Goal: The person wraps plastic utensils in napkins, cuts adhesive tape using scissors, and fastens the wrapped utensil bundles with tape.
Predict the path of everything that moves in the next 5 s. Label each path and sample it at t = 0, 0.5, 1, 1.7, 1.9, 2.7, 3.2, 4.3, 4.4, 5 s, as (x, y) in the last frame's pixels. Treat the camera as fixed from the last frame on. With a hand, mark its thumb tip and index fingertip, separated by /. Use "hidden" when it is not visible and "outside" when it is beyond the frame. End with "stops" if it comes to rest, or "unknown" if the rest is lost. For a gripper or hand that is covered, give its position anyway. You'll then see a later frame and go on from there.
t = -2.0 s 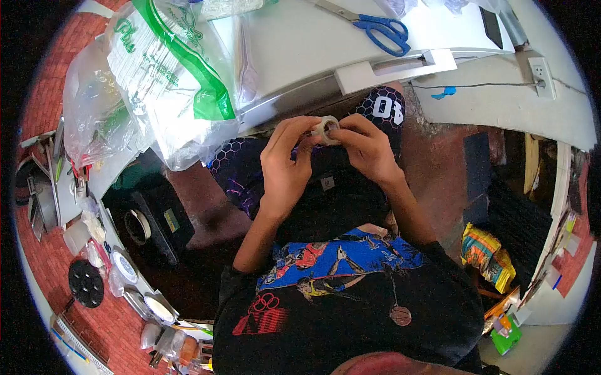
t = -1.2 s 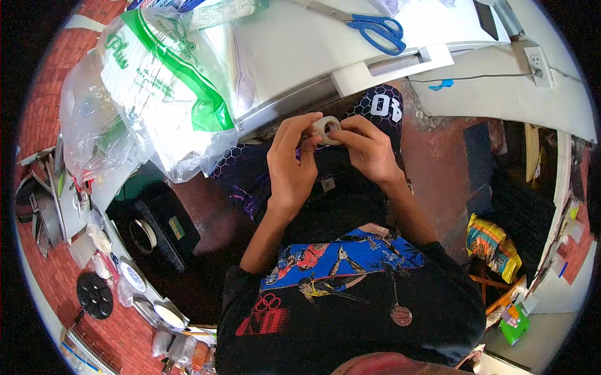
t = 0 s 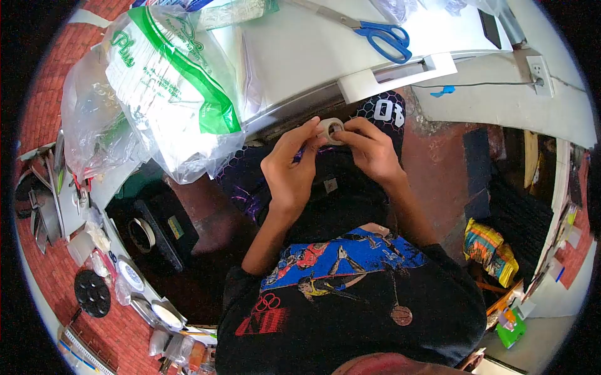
roll of clear tape: (331, 131) (330, 130) (322, 119) (312, 119) (315, 124) (312, 127) (310, 127) (322, 156) (321, 157) (326, 157)
blue-handled scissors: (363, 28) (363, 28) (363, 28) (363, 28) (363, 28) (363, 28) (363, 28) (357, 39) (354, 44) (366, 44)
left hand: (316, 140)/(314, 120) (310, 131)/(312, 122) (292, 119)/(303, 102) (290, 82)/(301, 70) (294, 91)/(309, 69) (288, 78)/(306, 61) (313, 146)/(298, 120) (322, 152)/(320, 167) (322, 155)/(318, 169) (327, 156)/(322, 166)
right hand: (352, 145)/(337, 132) (350, 143)/(336, 131) (329, 129)/(329, 121) (302, 122)/(320, 129) (307, 128)/(324, 135) (301, 119)/(320, 137) (311, 126)/(315, 139) (384, 44)/(389, 28) (383, 48)/(393, 31) (394, 66)/(401, 46)

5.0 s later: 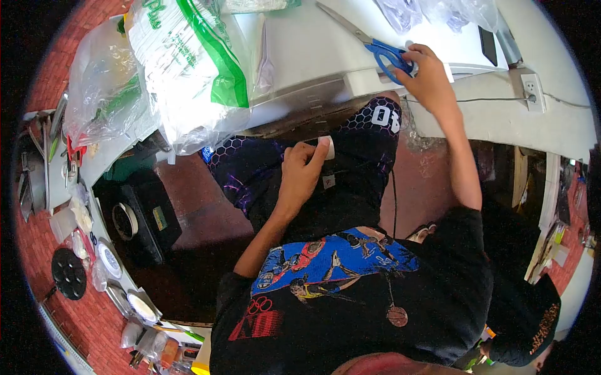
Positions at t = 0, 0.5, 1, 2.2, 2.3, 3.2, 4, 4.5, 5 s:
roll of clear tape: (326, 147) (324, 149) (322, 149) (319, 147) (313, 141) (293, 98) stops
blue-handled scissors: (374, 46) (423, 79) (400, 118) (380, 111) (378, 108) (362, 67) (374, 30) stops
strip of clear tape: (317, 111) (316, 112) (315, 111) (312, 102) (312, 102) hidden hidden (310, 79) (316, 109)
left hand: (327, 145)/(320, 157) (324, 146)/(319, 159) (321, 147)/(316, 159) (319, 144)/(312, 156) (311, 140)/(306, 150) (285, 85)/(294, 115) (283, 77)/(297, 104) (287, 99)/(292, 142) (269, 25)/(250, 40)
right hand: (397, 68)/(405, 52) (446, 90)/(440, 89) (432, 128)/(421, 118) (413, 114)/(406, 115) (412, 115)/(410, 113) (394, 84)/(403, 88) (374, 44)/(381, 31) (308, 74)/(304, 68) (336, 115)/(325, 112)

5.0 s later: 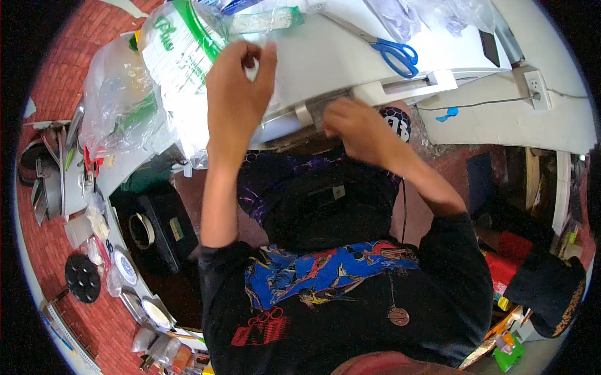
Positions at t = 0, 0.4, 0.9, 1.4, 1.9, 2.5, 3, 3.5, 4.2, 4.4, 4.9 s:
utensil bundle in clear plastic sleeve: (273, 80) (273, 80) (273, 80) (273, 80) (273, 80) (327, 41) (328, 53) (319, 82) (316, 82) (316, 83) (323, 83)
small green-edged napkin pack: (266, 21) (273, 17) (288, 12) (283, 16) (273, 19) (260, 28) stops
strip of clear tape: (324, 124) (353, 125) (352, 99) (296, 58) (296, 80) (297, 88) (301, 87) (316, 72) (307, 62) (314, 71) (324, 65)
left hand: (274, 48)/(258, 63) (277, 18)/(258, 18) outside outside outside (330, 13)/(327, 7) (319, 51)/(327, 47) (304, 56)/(321, 50) (302, 60)/(318, 50) (305, 63)/(323, 48) (302, 62)/(324, 54)
right hand: (343, 129)/(332, 126) (367, 126)/(367, 118) (360, 99)/(362, 91) (304, 54)/(303, 48) (304, 77)/(302, 69) (307, 88)/(305, 80) (310, 87)/(307, 81) (323, 66)/(320, 54) (312, 58)/(311, 55) (319, 63)/(316, 60) (327, 64)/(324, 60)

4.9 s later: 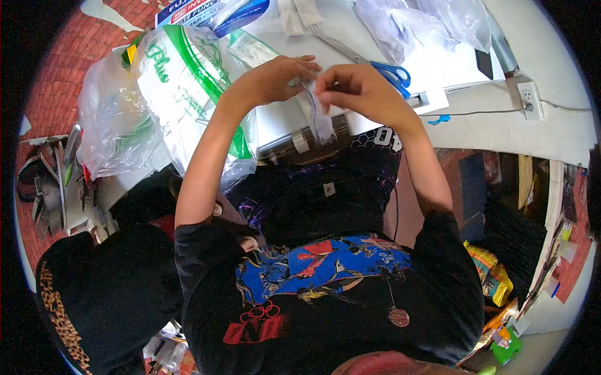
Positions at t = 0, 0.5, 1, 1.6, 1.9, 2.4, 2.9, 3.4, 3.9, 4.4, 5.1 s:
utensil bundle in clear plastic sleeve: (317, 109) (317, 108) (316, 106) (318, 94) (317, 100) (322, 114) (321, 108) (324, 109) (320, 106) stops
strip of clear tape: (319, 98) (314, 84) (318, 119) (317, 128) (312, 128) (321, 103) (335, 123) (312, 82) (310, 74) stops
left hand: (297, 90)/(319, 81) (296, 83)/(312, 78) (301, 78)/(304, 77) (303, 65)/(309, 62) (302, 86)/(312, 82) (296, 96)/(309, 95) (295, 92)/(303, 97) (289, 94)/(307, 94) (292, 96)/(307, 96) (292, 97)/(308, 95) (297, 87)/(307, 73)
right hand: (323, 103)/(319, 97) (318, 88)/(315, 82) (326, 117)/(321, 112) (321, 130)/(318, 126) (315, 128)/(314, 123) (328, 102)/(320, 102) (341, 126)/(336, 119) (316, 85)/(313, 76) (311, 75)/(312, 67) (310, 76)/(315, 66) (316, 75)/(322, 64)

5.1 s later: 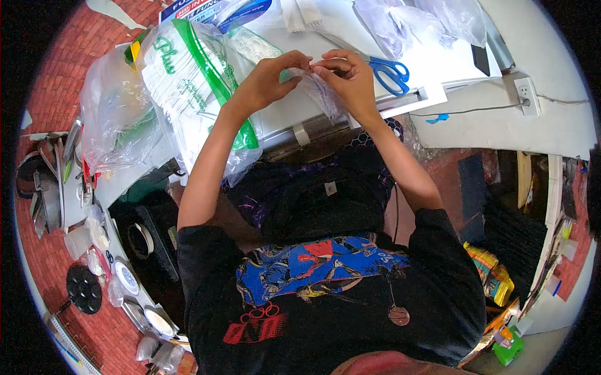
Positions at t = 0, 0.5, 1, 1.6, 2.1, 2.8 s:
utensil bundle in clear plastic sleeve: (322, 94) (323, 94) (320, 92) (307, 76) (312, 69) outside
left hand: (299, 80)/(309, 67) (297, 84)/(302, 78) (293, 85)/(299, 78) (359, 254)/(376, 239) (283, 301)/(338, 334) (261, 240)/(253, 240)
right hand: (318, 68)/(323, 58) (315, 71)/(321, 59) (310, 71)/(316, 53) (321, 74)/(329, 65) (319, 83)/(319, 62) outside

